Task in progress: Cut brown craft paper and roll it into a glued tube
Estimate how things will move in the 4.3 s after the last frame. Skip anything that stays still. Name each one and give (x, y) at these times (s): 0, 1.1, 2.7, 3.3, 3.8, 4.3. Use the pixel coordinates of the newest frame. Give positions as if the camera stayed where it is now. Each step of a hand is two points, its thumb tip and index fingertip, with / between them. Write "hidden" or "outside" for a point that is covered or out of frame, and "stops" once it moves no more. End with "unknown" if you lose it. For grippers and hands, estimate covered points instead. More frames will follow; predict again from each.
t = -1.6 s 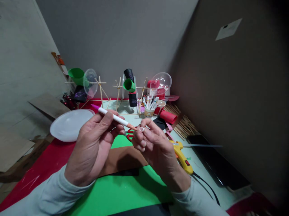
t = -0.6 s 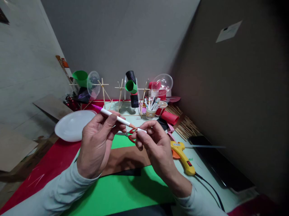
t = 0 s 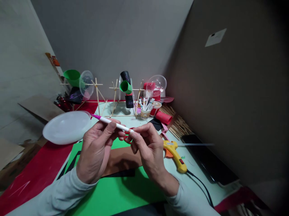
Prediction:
white marker with green tip and yellow band: hidden hidden hidden (120, 136) (123, 142) (123, 140)
small translucent marker cap: hidden hidden hidden (104, 147) (110, 156) (109, 156)
left hand: (122, 121)/(120, 123) (134, 153)/(136, 157) (132, 154)/(138, 157) (107, 146)/(107, 144) (109, 155)/(109, 166) (114, 150)/(107, 166)
right hand: (132, 131)/(135, 135) (147, 94)/(150, 94) unknown

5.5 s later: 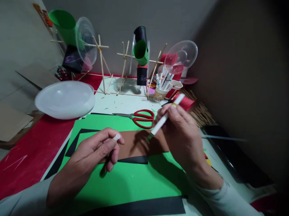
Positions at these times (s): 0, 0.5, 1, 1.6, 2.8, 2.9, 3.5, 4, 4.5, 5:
white marker with green tip and yellow band: (164, 119) (130, 139) (126, 140) (205, 110) (128, 144) (127, 141) (123, 145) (125, 143) stops
small translucent marker cap: (117, 137) (117, 142) (114, 144) (96, 144) hidden hidden hidden hidden hidden hidden
left hand: (118, 136)/(121, 142) (120, 142)/(123, 147) (120, 142)/(121, 152) (104, 141)/(102, 153) (115, 175)/(121, 166) (116, 178)/(122, 167) (110, 175)/(117, 162) (109, 171)/(116, 166) (110, 173)/(114, 169) (108, 176)/(116, 170)
right hand: (171, 106)/(164, 115) (143, 136)/(133, 129) (141, 139)/(130, 134) (191, 109)/(184, 112) (116, 137)/(119, 141) (113, 137)/(116, 140) (110, 139)/(113, 144) (113, 137)/(115, 143) stops

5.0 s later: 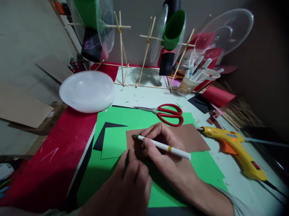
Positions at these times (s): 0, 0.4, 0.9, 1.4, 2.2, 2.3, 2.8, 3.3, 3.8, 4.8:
white marker with green tip and yellow band: (162, 146) (162, 146) (163, 148) (159, 148) (160, 149) (162, 151) (163, 158) (178, 171) (179, 184) (174, 144)
left hand: (139, 177)/(145, 170) (140, 181)/(145, 172) (140, 181)/(145, 171) (140, 181)/(144, 169) (142, 179)/(144, 170) (143, 181)/(147, 170) (141, 180)/(146, 165) (143, 185)/(147, 168) (139, 193)/(146, 174) unknown
right hand: (145, 137)/(148, 143) (144, 138)/(150, 144) (146, 139)/(153, 146) (142, 140)/(146, 145) (144, 140)/(148, 145) (145, 140)/(150, 146) (144, 147)/(149, 152) (155, 156)/(161, 164) (153, 165)/(161, 174) (154, 134)/(160, 141)

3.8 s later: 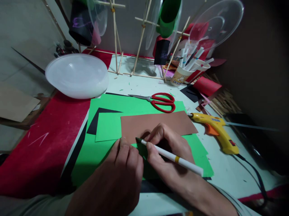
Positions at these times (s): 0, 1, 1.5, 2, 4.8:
white marker with green tip and yellow band: (168, 155) (165, 123) (164, 124) (161, 123) (178, 141)
right hand: (146, 143)/(153, 149) (147, 116)/(153, 122) (146, 117)/(151, 122) (143, 118)/(148, 121) (156, 129)/(161, 136)

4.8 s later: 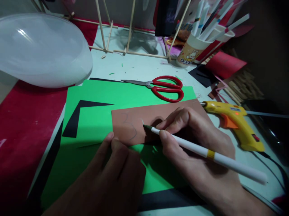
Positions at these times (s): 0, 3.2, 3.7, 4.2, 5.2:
white marker with green tip and yellow band: (198, 149) (189, 135) (186, 138) (189, 139) (194, 163)
right hand: (161, 128)/(170, 141) (157, 120)/(167, 125) (155, 122)/(164, 130) (158, 123)/(165, 131) (156, 140)/(166, 151)

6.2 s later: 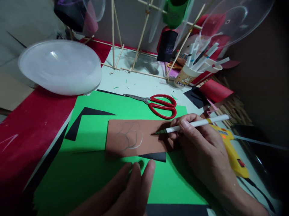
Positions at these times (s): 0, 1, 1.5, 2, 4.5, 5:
white marker with green tip and yellow band: (192, 125) (212, 126) (191, 139) (187, 145) (187, 146) (186, 148)
brown craft paper strip: (148, 137) (136, 144) (139, 142) stops
left hand: (138, 202)/(144, 183) (142, 202)/(137, 195) (131, 184)/(132, 189) (145, 185)/(136, 189) unknown
right hand: (181, 121)/(179, 126) (214, 108)/(205, 122) (164, 132)/(168, 136) (165, 137)/(164, 139) (163, 136)/(170, 147) (162, 137)/(169, 148)

